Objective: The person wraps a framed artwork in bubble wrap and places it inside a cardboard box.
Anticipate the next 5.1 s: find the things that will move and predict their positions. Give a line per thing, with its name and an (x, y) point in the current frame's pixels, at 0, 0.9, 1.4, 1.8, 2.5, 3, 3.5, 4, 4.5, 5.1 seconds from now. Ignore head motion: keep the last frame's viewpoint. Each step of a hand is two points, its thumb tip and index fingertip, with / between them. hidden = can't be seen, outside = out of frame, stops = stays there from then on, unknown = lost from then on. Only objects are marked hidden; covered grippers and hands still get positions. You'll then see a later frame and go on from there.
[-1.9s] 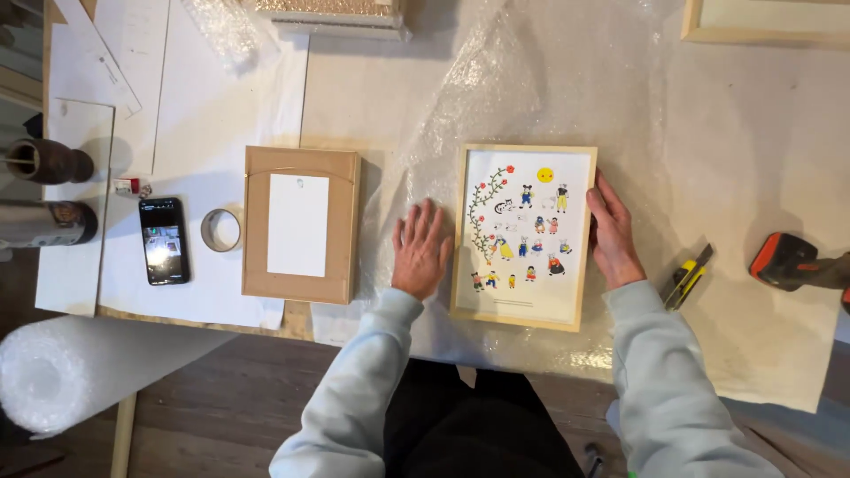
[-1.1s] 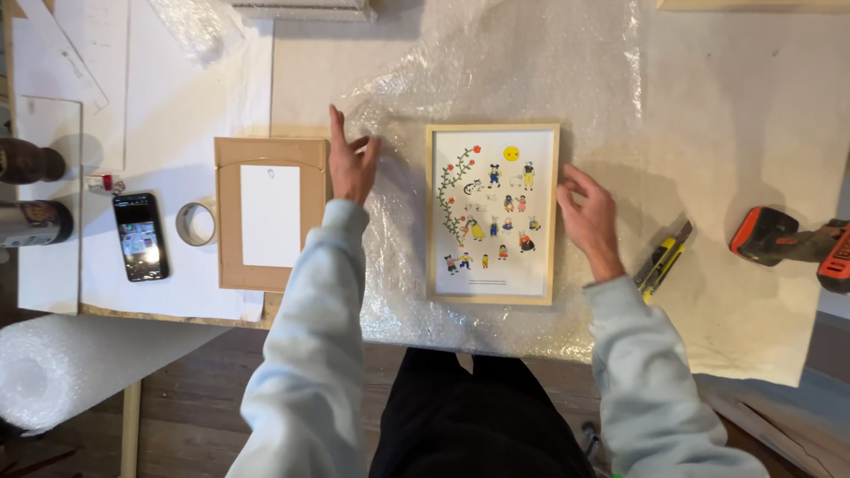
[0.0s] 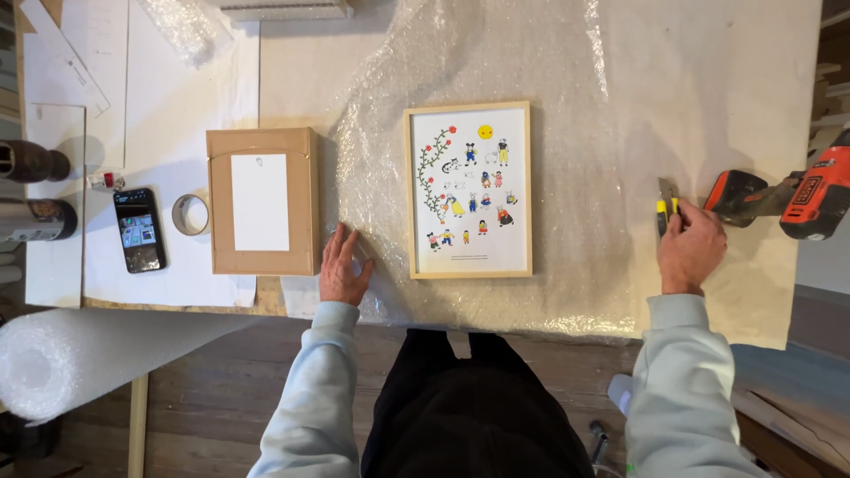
large bubble wrap sheet: (478, 173) (473, 157) (432, 166) (441, 177) (471, 181) (465, 189) (466, 192) (477, 210) (478, 228) (479, 233)
yellow and black utility knife: (668, 212) (687, 222) stops
left hand: (370, 261)/(353, 229) (362, 135)/(328, 95) (356, 311)/(321, 289) (365, 307)/(350, 290) (485, 315)/(484, 277) (484, 344)/(486, 312) (442, 376)/(430, 335) (425, 363)/(405, 341) (446, 372)/(440, 355) (436, 380)/(437, 364)
right hand: (673, 217)/(680, 200) (608, 253)/(621, 248) (478, 272)/(478, 243) (468, 306)/(466, 270) (491, 319)/(485, 305) (467, 178)/(476, 171) (495, 193)/(504, 187) (511, 340)/(532, 319) (527, 356)/(538, 351) (526, 350)/(534, 346)

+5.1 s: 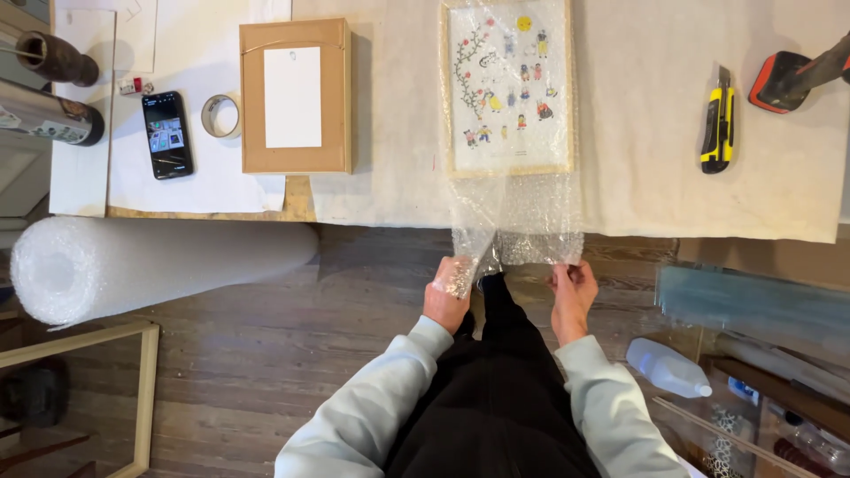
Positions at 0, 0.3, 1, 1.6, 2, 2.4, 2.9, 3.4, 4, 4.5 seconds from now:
large bubble wrap sheet: (511, 133) (510, 134) (524, 79) (528, 64) (525, 42) (497, 8) outside outside outside outside
left hand: (467, 276)/(468, 259) (489, 288)/(487, 247) (494, 205)/(505, 184) (480, 181)/(449, 143) (486, 171)/(451, 131) (486, 167)/(465, 125) (478, 162)/(460, 121) (521, 127)/(519, 77) outside outside
right hand: (554, 263)/(561, 260) (576, 266)/(571, 248) (582, 247)/(593, 231) (558, 169)/(586, 135) (561, 121)/(590, 88) outside outside outside outside outside

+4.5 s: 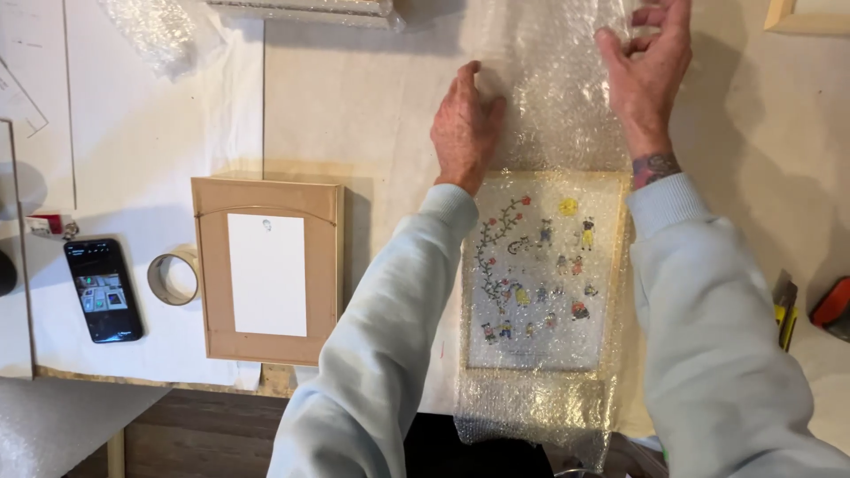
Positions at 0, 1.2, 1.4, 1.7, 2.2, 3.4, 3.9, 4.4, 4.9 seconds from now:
large bubble wrap sheet: (549, 219) (546, 178) stops
brown-backed frame with white label: (267, 272) (267, 272) (267, 272) (281, 271) (284, 266) (551, 312) (538, 315) stops
left hand: (501, 100)/(475, 65) (320, 379)/(286, 362) (215, 313)/(179, 298) (214, 297)/(189, 288) (217, 285)/(211, 275) (476, 341)/(468, 317) (468, 333)/(461, 310) stops
right hand: (603, 37)/outside (500, 346)/(502, 325) (369, 351)/(385, 306) (324, 323)/(354, 280) (331, 314)/(349, 278) (614, 335)/(615, 309) (592, 340)/(597, 312) (590, 342)/(599, 315) (607, 336)/(607, 312)

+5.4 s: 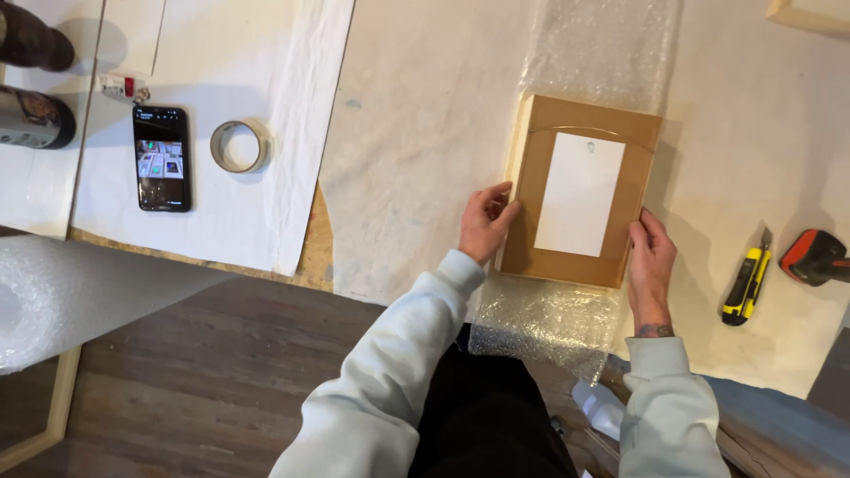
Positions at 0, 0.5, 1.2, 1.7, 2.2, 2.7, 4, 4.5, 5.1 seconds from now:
large bubble wrap sheet: (591, 80) (544, 292) (561, 324) (580, 164) (584, 141) (585, 130) (575, 168) (575, 172) (572, 164)
left hand: (515, 205)/(507, 186) (472, 336)/(457, 314) (499, 342)/(499, 310) (505, 190)/(502, 193) (523, 208)/(522, 171) (582, 288)/(599, 232) (574, 276)/(585, 225) (576, 278)/(579, 231) (576, 271)/(565, 205)
right hand: (638, 224)/(639, 207) (586, 356)/(605, 349) (635, 395)/(642, 364) (640, 229)/(643, 223) (637, 226)/(640, 220) (631, 228)/(636, 229) (611, 204)/(599, 185) (603, 218)/(589, 201) (598, 220)/(584, 204)

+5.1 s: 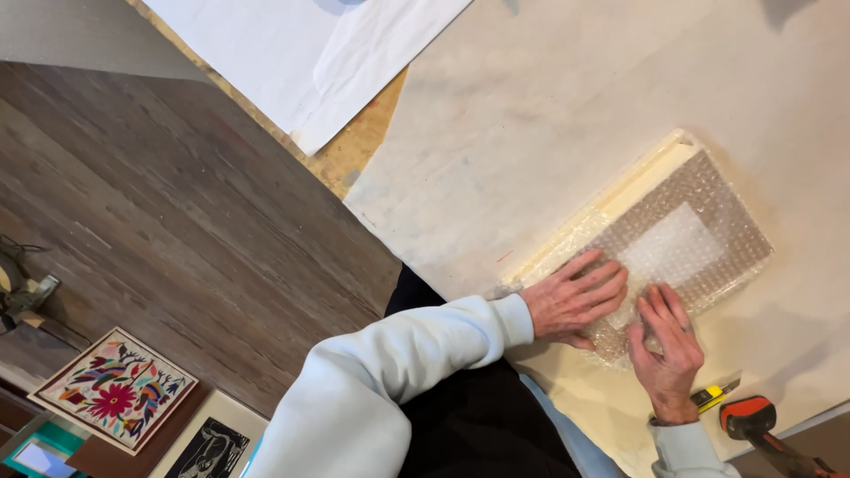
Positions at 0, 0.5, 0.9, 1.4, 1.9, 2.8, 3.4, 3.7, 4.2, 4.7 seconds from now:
large bubble wrap sheet: (651, 246) (665, 258) (674, 280) (668, 265) (663, 278) (753, 209) stops
narrow bubble wrap strip: outside outside outside outside outside outside outside outside (624, 306) (615, 425)
left hand: (583, 346)/(624, 286) (584, 352)/(623, 288) (596, 363)/(634, 299) (620, 365)/(661, 301) (595, 263)/(595, 210) outside outside outside (492, 237)/(541, 225) (474, 315)/(492, 305)
right hand: (639, 318)/(641, 296) (640, 324)/(647, 305) (657, 325)/(688, 332) (675, 357)/(696, 355) (695, 334)/(731, 326) outside (770, 356)/(753, 338) (736, 250)/(710, 196) (644, 331)/(659, 305) outside/(703, 466)

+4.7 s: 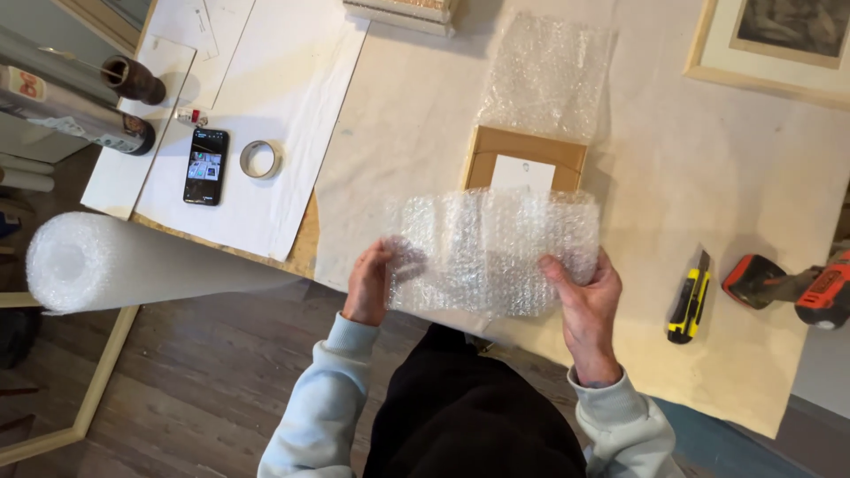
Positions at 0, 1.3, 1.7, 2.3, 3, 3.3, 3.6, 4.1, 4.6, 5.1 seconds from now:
large bubble wrap sheet: (542, 113) (542, 113) (542, 113) (542, 113) (542, 113) (542, 113) (542, 113) (499, 292) (510, 67) (510, 67)
narrow bubble wrap strip: (489, 252) (499, 276) (511, 288) (505, 293) (409, 168) (386, 137) stops
left hand: (391, 253)/(400, 243) (279, 246)/(295, 243) (277, 242)/(289, 241) (303, 201)/(299, 222) (248, 226)/(259, 227) (258, 226)/(254, 222) (454, 237)/(448, 204) (423, 365)/(432, 362) (469, 231)/(457, 205) (485, 228)/(467, 199)
right hand: (544, 264)/(559, 245) (715, 292)/(708, 294) (736, 308)/(727, 306) (697, 368)/(693, 368) (515, 55)/(516, 49) (550, 187)/(566, 175) (573, 279)/(600, 267) (551, 384)/(549, 376) (576, 258)/(582, 249) (557, 231)/(575, 231)

